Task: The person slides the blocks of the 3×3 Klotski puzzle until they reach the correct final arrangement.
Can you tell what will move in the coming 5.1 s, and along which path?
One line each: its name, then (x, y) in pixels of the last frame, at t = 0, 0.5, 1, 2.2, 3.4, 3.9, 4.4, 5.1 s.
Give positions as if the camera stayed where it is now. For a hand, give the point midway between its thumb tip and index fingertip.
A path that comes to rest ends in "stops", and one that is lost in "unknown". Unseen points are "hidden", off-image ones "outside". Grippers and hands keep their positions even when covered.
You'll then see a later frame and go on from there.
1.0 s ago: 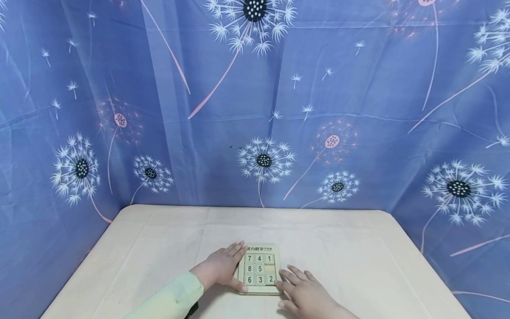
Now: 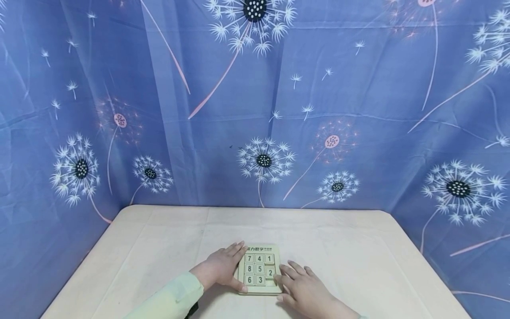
number 3 puzzle tile: (261, 280) (261, 280) (261, 280) (260, 280) (265, 280) (269, 280) stops
right hand: (277, 288) (276, 285) (276, 283) (268, 294) (274, 293) (277, 293) stops

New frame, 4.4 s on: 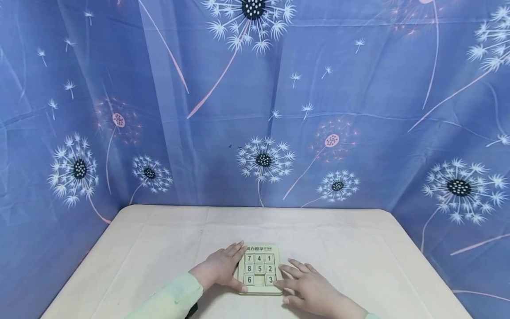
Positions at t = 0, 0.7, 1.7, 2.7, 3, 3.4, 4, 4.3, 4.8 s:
number 6 puzzle tile: (249, 279) (249, 279) (249, 279) hidden hidden (254, 280) (258, 280) stops
right hand: (279, 293) (280, 293) (264, 289) unknown

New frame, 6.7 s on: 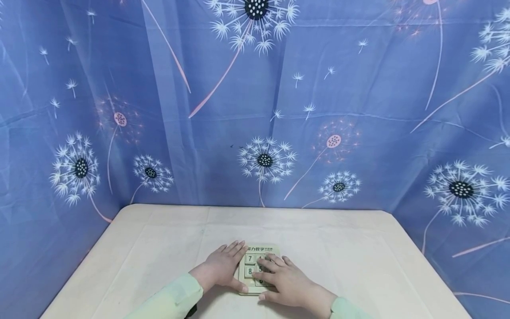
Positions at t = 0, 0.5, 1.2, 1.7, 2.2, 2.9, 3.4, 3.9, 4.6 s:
right hand: (257, 286) (257, 289) (257, 293) (257, 295) (258, 296) (260, 278) (257, 270) stops

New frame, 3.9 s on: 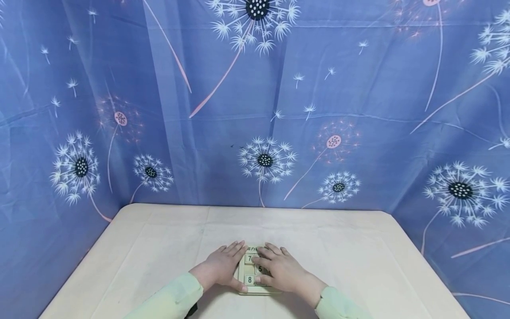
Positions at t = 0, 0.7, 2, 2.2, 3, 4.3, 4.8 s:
right hand: (256, 269) (256, 271) (257, 279) (257, 280) (260, 278) (263, 269) (261, 270)

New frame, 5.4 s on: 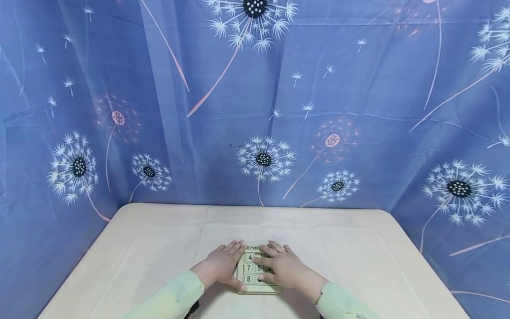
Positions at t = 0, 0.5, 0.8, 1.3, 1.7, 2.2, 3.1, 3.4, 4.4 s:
right hand: (257, 269) (256, 269) (256, 270) (256, 269) (267, 268) (274, 268) (275, 268) (273, 268) (267, 268)

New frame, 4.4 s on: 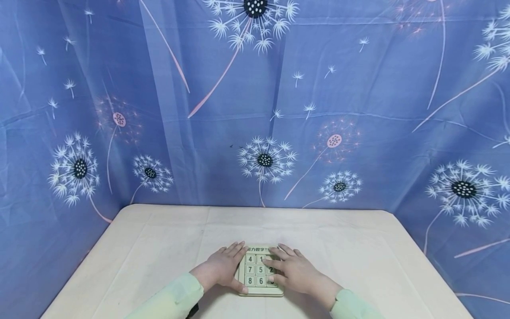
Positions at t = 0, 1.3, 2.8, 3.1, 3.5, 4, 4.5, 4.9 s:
number 2 puzzle tile: (271, 269) (271, 269) (271, 268) (271, 266) (270, 263) stops
right hand: (268, 270) (275, 271) (276, 283) (276, 281) (275, 278) stops

